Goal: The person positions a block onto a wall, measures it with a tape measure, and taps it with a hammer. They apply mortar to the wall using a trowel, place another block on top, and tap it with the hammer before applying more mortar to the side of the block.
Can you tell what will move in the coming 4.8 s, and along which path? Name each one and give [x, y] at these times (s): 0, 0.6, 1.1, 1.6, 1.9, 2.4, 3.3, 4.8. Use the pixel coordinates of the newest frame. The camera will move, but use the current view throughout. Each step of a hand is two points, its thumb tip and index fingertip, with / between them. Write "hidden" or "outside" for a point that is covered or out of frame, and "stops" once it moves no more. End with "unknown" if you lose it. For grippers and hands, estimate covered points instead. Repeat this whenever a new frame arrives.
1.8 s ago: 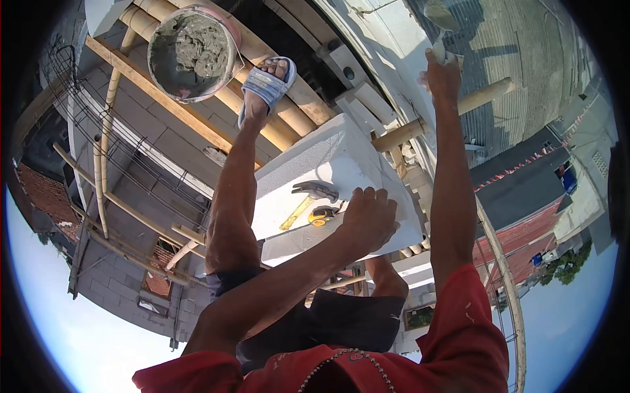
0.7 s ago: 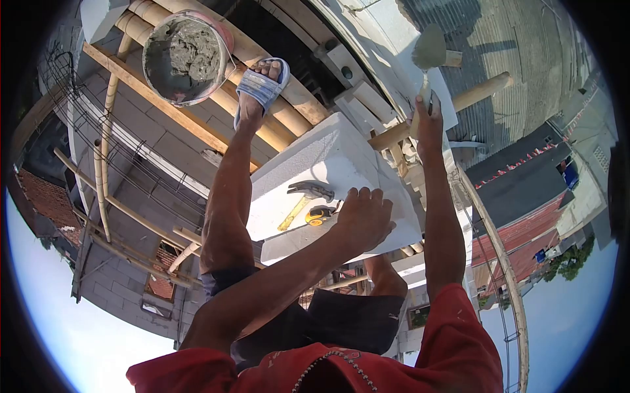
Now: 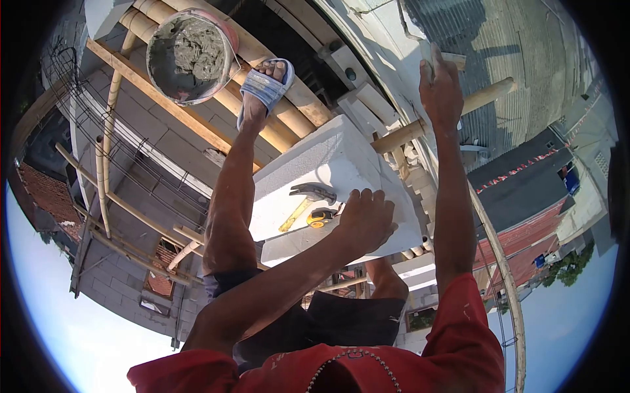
metal mortar trowel: [416, 31] [429, 57] [394, 34] [422, 48] [420, 36] [464, 138] [427, 270] [187, 115]
left hand: [392, 228]/[382, 211] [393, 228]/[383, 211] [391, 227]/[381, 209] [390, 228]/[380, 209] [384, 223]/[374, 206] [394, 192]/[384, 190] [301, 302]/[246, 277] [273, 285]/[239, 260]
right hand: [423, 64]/[435, 48] [440, 90]/[447, 72] [419, 74]/[421, 55] [459, 92]/[454, 71] [447, 87]/[441, 63] [462, 186]/[474, 174] [413, 303]/[406, 303] [194, 185]/[196, 207]

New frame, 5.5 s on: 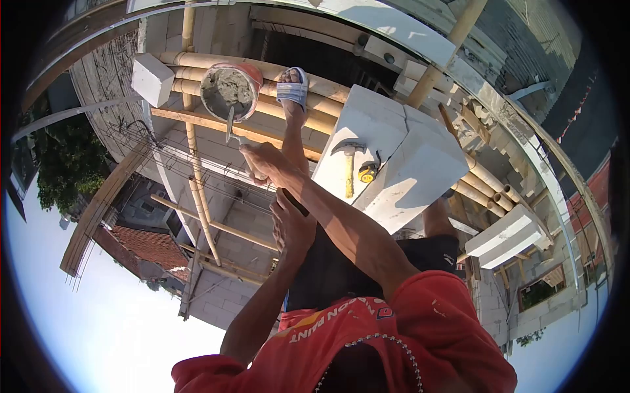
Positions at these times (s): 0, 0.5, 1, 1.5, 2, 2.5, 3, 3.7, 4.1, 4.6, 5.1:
metal mortar trowel: [230, 126] [228, 118] [226, 114] [241, 111] stops
left hand: [314, 209]/[277, 191] [308, 207]/[272, 189] [316, 214]/[278, 191] [313, 206]/[273, 187] [320, 203]/[280, 191] [325, 190]/[292, 185] [332, 187]/[300, 178] [330, 184]/[300, 174] [326, 184]/[295, 175] [325, 186]/[296, 177] [334, 190]/[305, 180]
right hand: [242, 147]/[247, 162] [230, 137]/[235, 148] [226, 127]/[228, 136] [322, 169]/[327, 158] [432, 246]/[459, 229] [436, 247]/[456, 238] [427, 248]/[444, 239] stops

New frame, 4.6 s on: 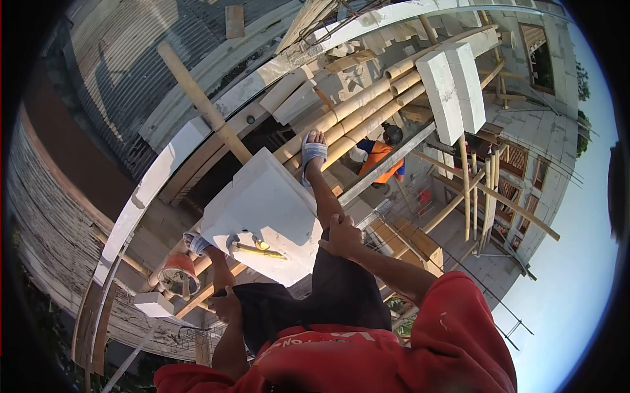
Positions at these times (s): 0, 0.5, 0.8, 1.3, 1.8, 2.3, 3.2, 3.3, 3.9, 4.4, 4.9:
metal mortar trowel: [184, 285] [184, 285] [184, 285] [184, 285] [184, 285] [184, 285] [182, 286] [181, 287] [172, 286] [174, 283] [170, 287]
left hand: [228, 288]/[209, 300] [228, 288]/[210, 299] [228, 287]/[210, 299] [226, 290]/[213, 304] [219, 299]/[208, 304] [209, 251]/[202, 250] [197, 244]/[192, 239] [196, 243]/[191, 239] [195, 243]/[189, 240] [186, 246]/[185, 237] [203, 244]/[194, 237]
right hand: [320, 243]/[339, 215] [321, 243]/[339, 216] [322, 243]/[339, 216] [320, 242]/[336, 213] [312, 247]/[323, 214] [168, 293]/[167, 282] [196, 296]/[194, 290] [195, 294]/[192, 289] [175, 287]/[174, 282] [181, 285]/[182, 277] [173, 284]/[177, 277]

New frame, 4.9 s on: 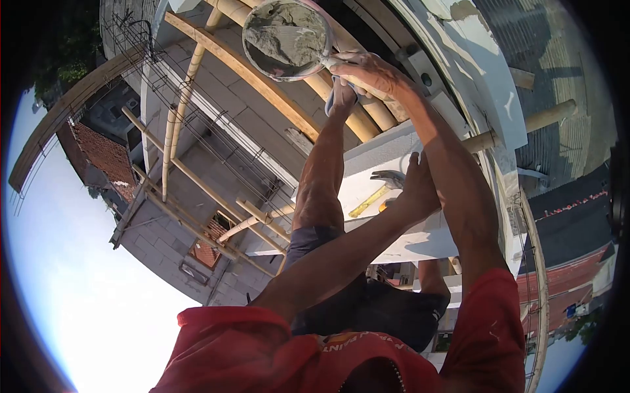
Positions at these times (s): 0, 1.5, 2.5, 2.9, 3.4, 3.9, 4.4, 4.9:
metal mortar trowel: [307, 49] [520, 173] [519, 182] [523, 196] [523, 198] [521, 186] [531, 188] [525, 160]
left hand: [446, 195]/[449, 168] [438, 155]/[423, 130] [440, 151]/[425, 128] [436, 155]/[420, 129] [436, 153]/[423, 126] [437, 148]/[423, 120] [435, 153]/[418, 126] [434, 155]/[419, 129]
right hand: [334, 72]/[339, 73] [515, 183]/[516, 180] [512, 192]/[512, 190] [520, 206]/[520, 204] [526, 210]/[523, 211] [526, 192]/[522, 193] [540, 189]/[535, 190] [526, 170]/[530, 169]

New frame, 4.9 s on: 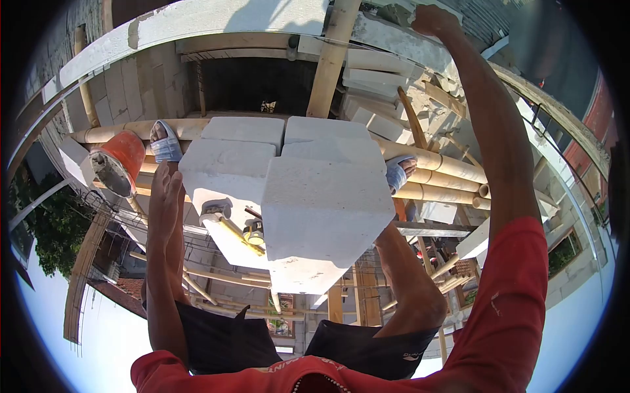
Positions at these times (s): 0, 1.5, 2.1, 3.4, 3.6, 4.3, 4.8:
metal mortar trowel: [399, 14] [455, 43] [436, 76] [96, 182] [101, 181] [113, 190] [83, 201]
left hand: [176, 173]/[166, 160] [171, 173]/[161, 160] [168, 167]/[162, 154] [147, 188]/[159, 160] [168, 196]/[157, 162] [173, 190]/[161, 166] [170, 186]/[169, 177]
right hand: [413, 22]/[421, 15] [443, 58]/[447, 64] [470, 175]/[452, 154] [102, 192]/[111, 175] [104, 185]/[118, 176] [117, 195]/[130, 182] [96, 202]/[121, 190]

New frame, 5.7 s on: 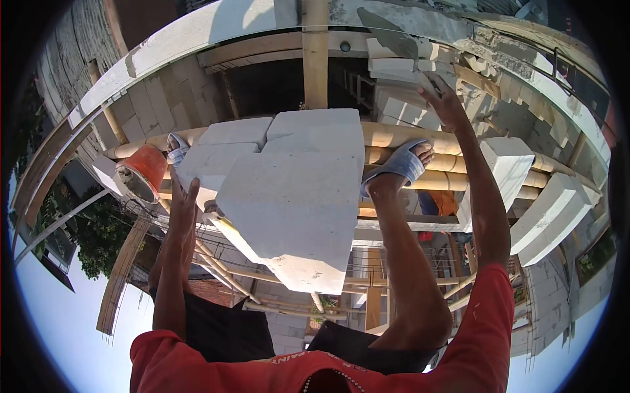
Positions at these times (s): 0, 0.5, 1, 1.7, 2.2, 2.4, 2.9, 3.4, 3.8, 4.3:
metal mortar trowel: [397, 41] [373, 39] [392, 52] [402, 60] [446, 44] [424, 46] [401, 68] [438, 103] [407, 212] [121, 195]
right hand: [421, 91]/[424, 76] [395, 68]/[397, 51] [411, 74]/[411, 61] [418, 82]/[421, 71] [422, 56]/[437, 55] [404, 64]/[417, 60] [373, 90]/[387, 89] [421, 108]/[419, 108] [361, 358]/[402, 306] [127, 198]/[131, 193]

